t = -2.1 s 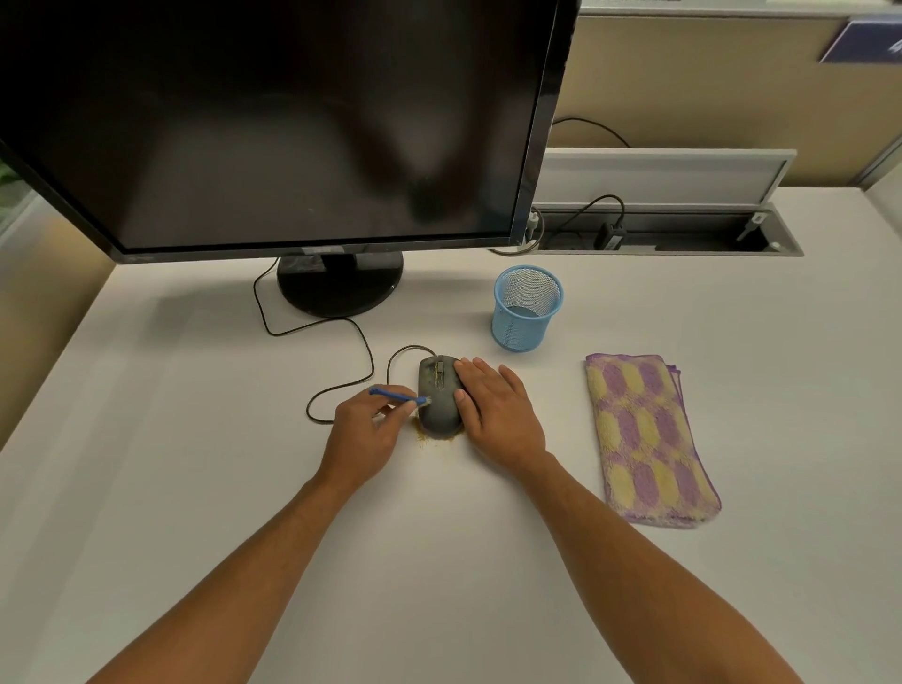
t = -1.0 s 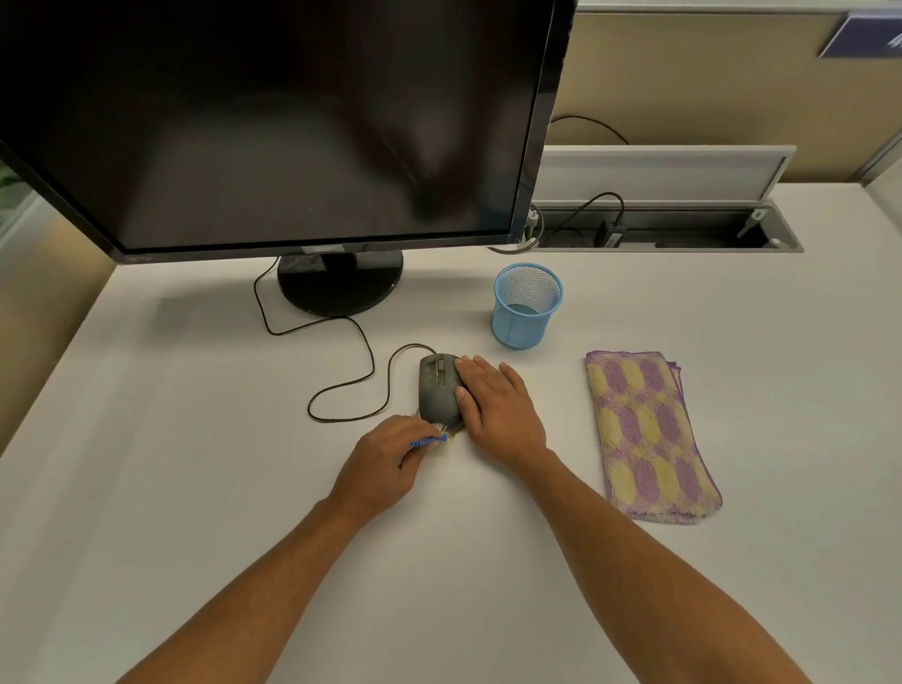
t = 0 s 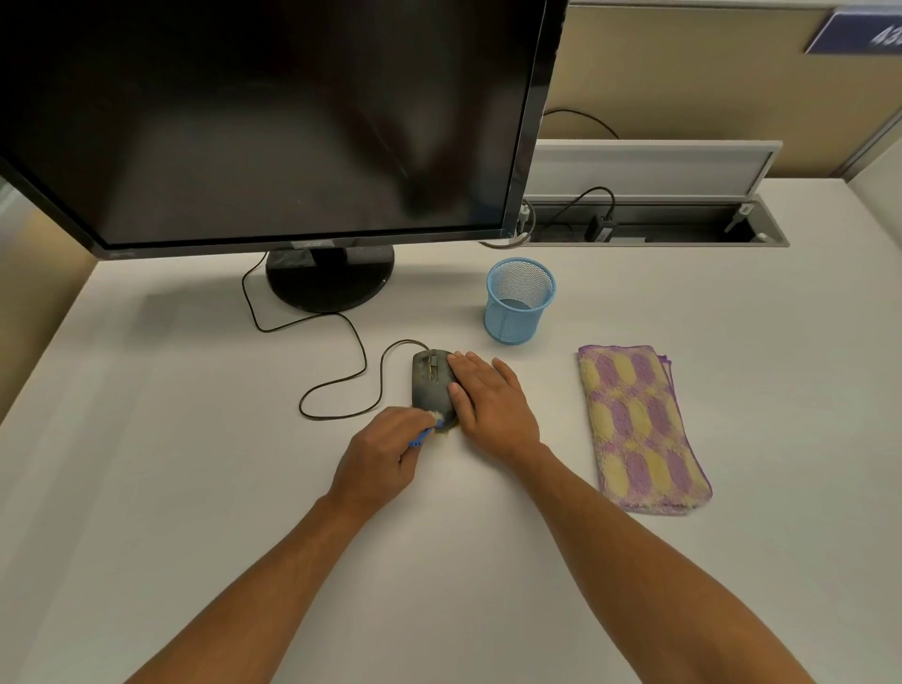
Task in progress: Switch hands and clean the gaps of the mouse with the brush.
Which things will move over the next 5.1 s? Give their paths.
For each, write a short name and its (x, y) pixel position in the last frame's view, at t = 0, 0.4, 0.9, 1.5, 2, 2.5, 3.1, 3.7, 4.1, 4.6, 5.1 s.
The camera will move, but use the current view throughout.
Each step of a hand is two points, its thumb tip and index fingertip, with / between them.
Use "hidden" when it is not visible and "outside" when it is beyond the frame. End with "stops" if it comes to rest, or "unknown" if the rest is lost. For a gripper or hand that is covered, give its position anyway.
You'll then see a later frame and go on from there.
small blue cleaning brush: (423, 434) (396, 384) (405, 321) (429, 332) (419, 327) (420, 330) (422, 351) (423, 349) (414, 329) (425, 349) (424, 343)
left hand: (421, 436)/(429, 417) (409, 391)/(409, 381) (415, 329)/(415, 325) (434, 344)/(433, 341) (427, 341)/(426, 337) (429, 343)/(428, 338) (431, 365)/(432, 360) (432, 362)/(432, 357) (424, 339)/(423, 333) (433, 363)/(433, 360) (433, 357)/(433, 353)

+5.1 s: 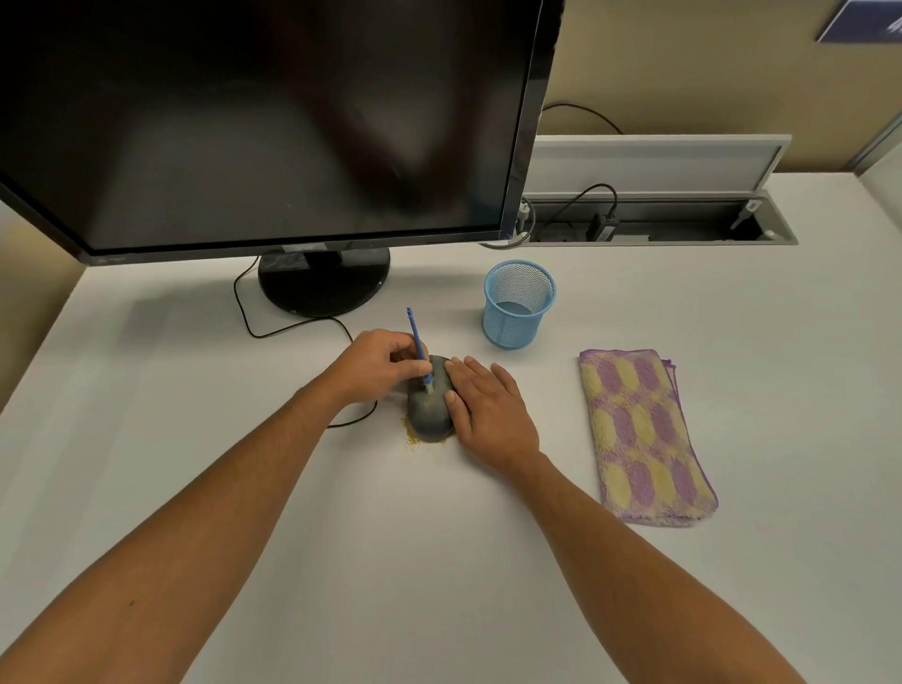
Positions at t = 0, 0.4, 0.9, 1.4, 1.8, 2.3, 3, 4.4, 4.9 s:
small blue cleaning brush: (420, 350) (405, 335) (404, 344) (398, 360) (400, 353) (410, 392) (428, 388) (416, 367) (431, 383)
left hand: (429, 364)/(429, 360) (416, 349)/(418, 342) (410, 357)/(413, 352) (405, 372)/(412, 368) (405, 363)/(408, 354) (419, 409)/(424, 404) (430, 398)/(431, 394) (424, 379)/(428, 369) (437, 393)/(439, 384)

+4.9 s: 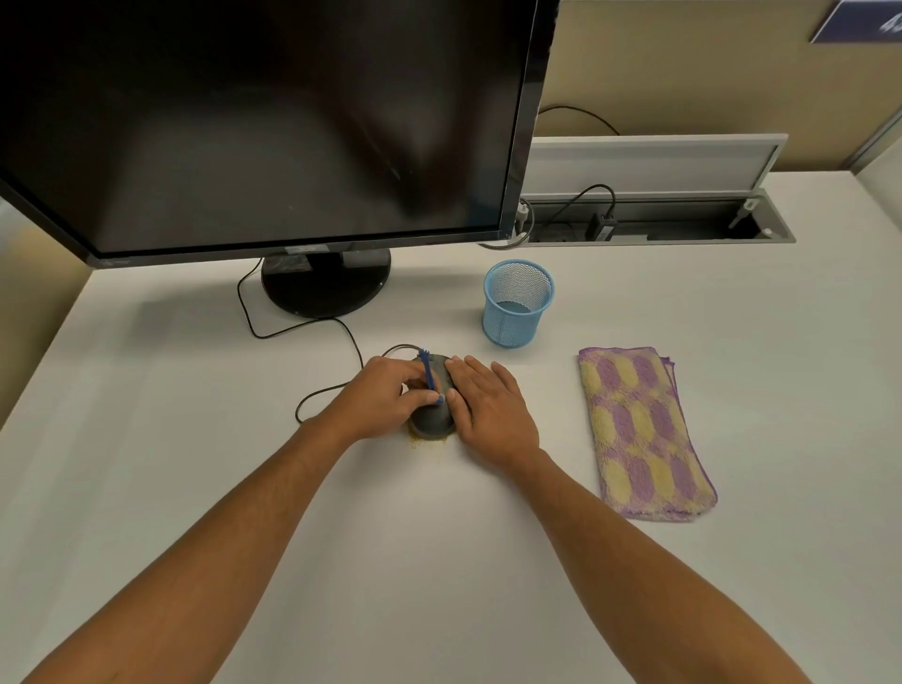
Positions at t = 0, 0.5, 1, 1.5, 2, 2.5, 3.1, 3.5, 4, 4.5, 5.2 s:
small blue cleaning brush: (431, 381) (408, 376) (406, 375) (395, 332) (394, 339) (405, 349) (409, 332) (421, 345) (411, 338) (417, 346) (418, 333)
left hand: (438, 391)/(440, 382) (416, 389)/(419, 385) (416, 391)/(415, 387) (407, 339)/(402, 333) (405, 354)/(408, 351) (415, 361)/(417, 358) (421, 340)/(414, 335) (429, 358)/(426, 350) (423, 350)/(421, 348) (428, 361)/(426, 360) (428, 347)/(425, 348)

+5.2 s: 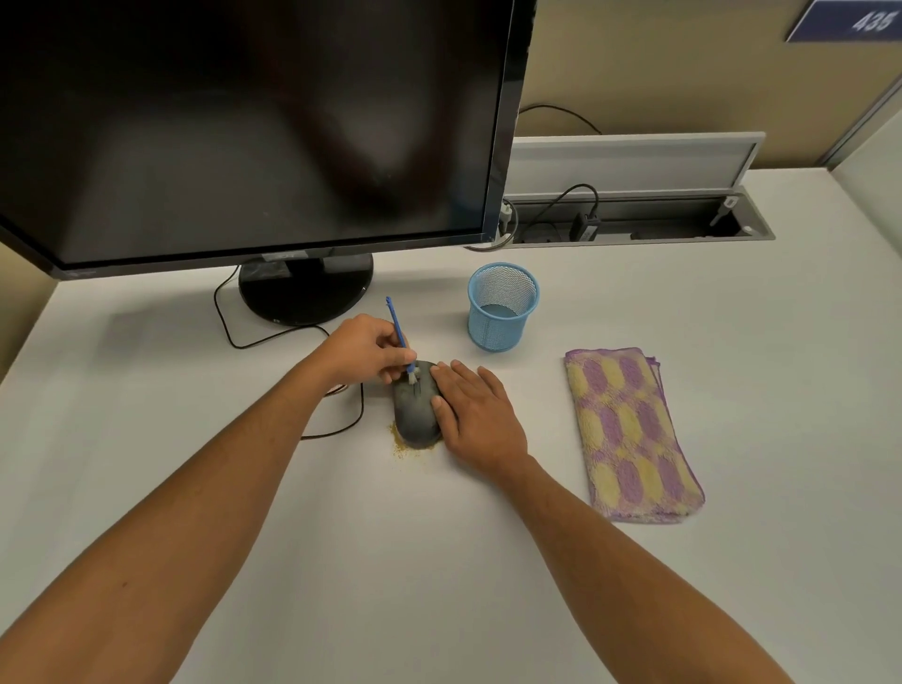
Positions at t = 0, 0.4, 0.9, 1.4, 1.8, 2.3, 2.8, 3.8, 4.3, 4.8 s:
small blue cleaning brush: (402, 340) (392, 330) (407, 358) (403, 327) (424, 349) (417, 348) (410, 351) (389, 331) (411, 333) (391, 354)
left hand: (412, 354)/(409, 355) (405, 342)/(402, 340) (416, 374)/(414, 376) (417, 336)/(413, 333) (431, 367)/(425, 366) (426, 362)/(421, 365) (422, 364)/(418, 364) (404, 343)/(402, 343) (421, 346)/(417, 344) (401, 367)/(400, 368)

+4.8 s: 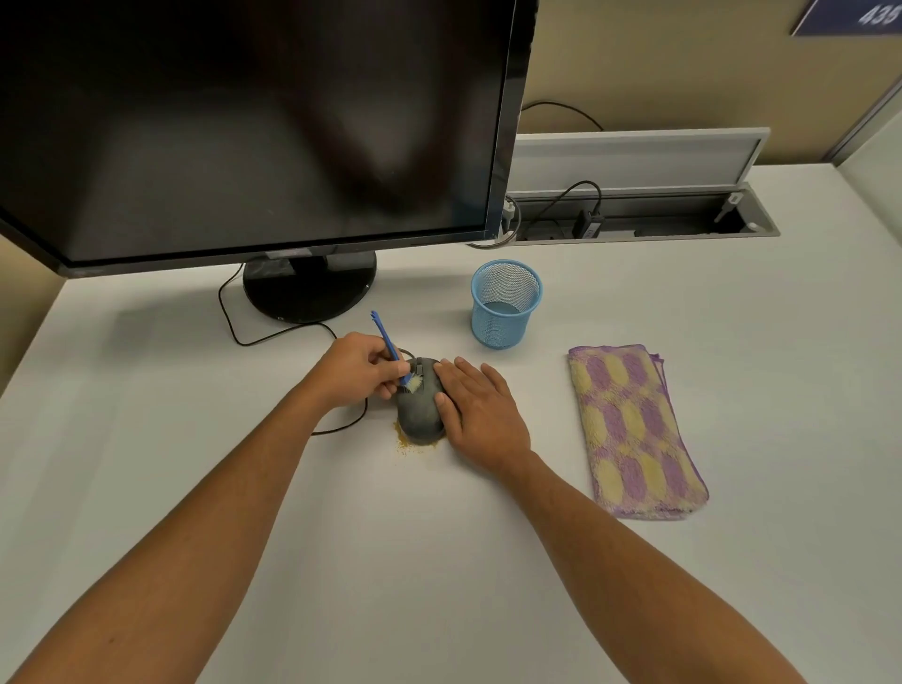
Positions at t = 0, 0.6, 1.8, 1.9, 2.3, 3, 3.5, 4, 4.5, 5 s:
small blue cleaning brush: (395, 351) (396, 336) (432, 346) (434, 353) (422, 355) (402, 351) (405, 355) (409, 347) (417, 334) (413, 363)
left hand: (405, 364)/(404, 365) (410, 347)/(407, 347) (438, 363)/(431, 362) (438, 371)/(433, 369) (428, 371)/(421, 374) (415, 363)/(414, 364) (417, 368)/(415, 369) (422, 360)/(420, 357) (427, 346)/(421, 343) (422, 376)/(422, 367)

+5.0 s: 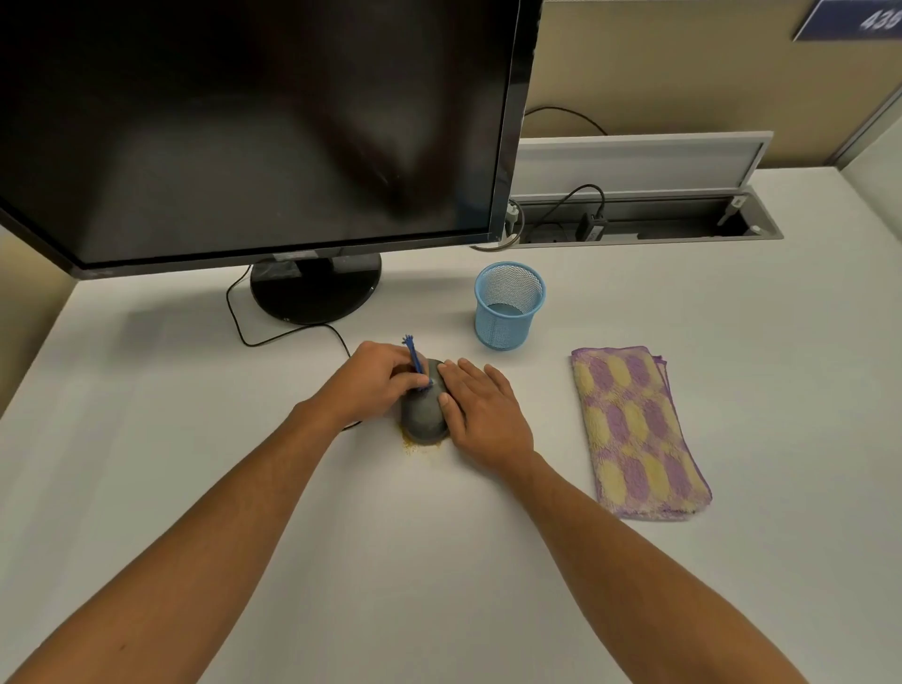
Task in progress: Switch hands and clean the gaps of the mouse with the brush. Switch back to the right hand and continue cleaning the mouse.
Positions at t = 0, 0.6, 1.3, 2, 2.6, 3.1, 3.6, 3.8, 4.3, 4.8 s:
small blue cleaning brush: (417, 364) (415, 413) (436, 387) (464, 424) (441, 437) (448, 444) (468, 418) (462, 459) (421, 449) (449, 439)
left hand: (426, 376)/(426, 368) (421, 426)/(427, 419) (425, 398)/(425, 397) (408, 403)/(412, 367) (400, 399)/(410, 365) stops
right hand: (445, 393)/(443, 365) (444, 393)/(443, 364) (429, 393)/(430, 386) (462, 424)/(456, 414) (436, 442)/(430, 427) (445, 449)/(442, 434) (467, 417)/(458, 406) (459, 451)/(449, 445) (419, 461)/(417, 455) (444, 445)/(441, 434)

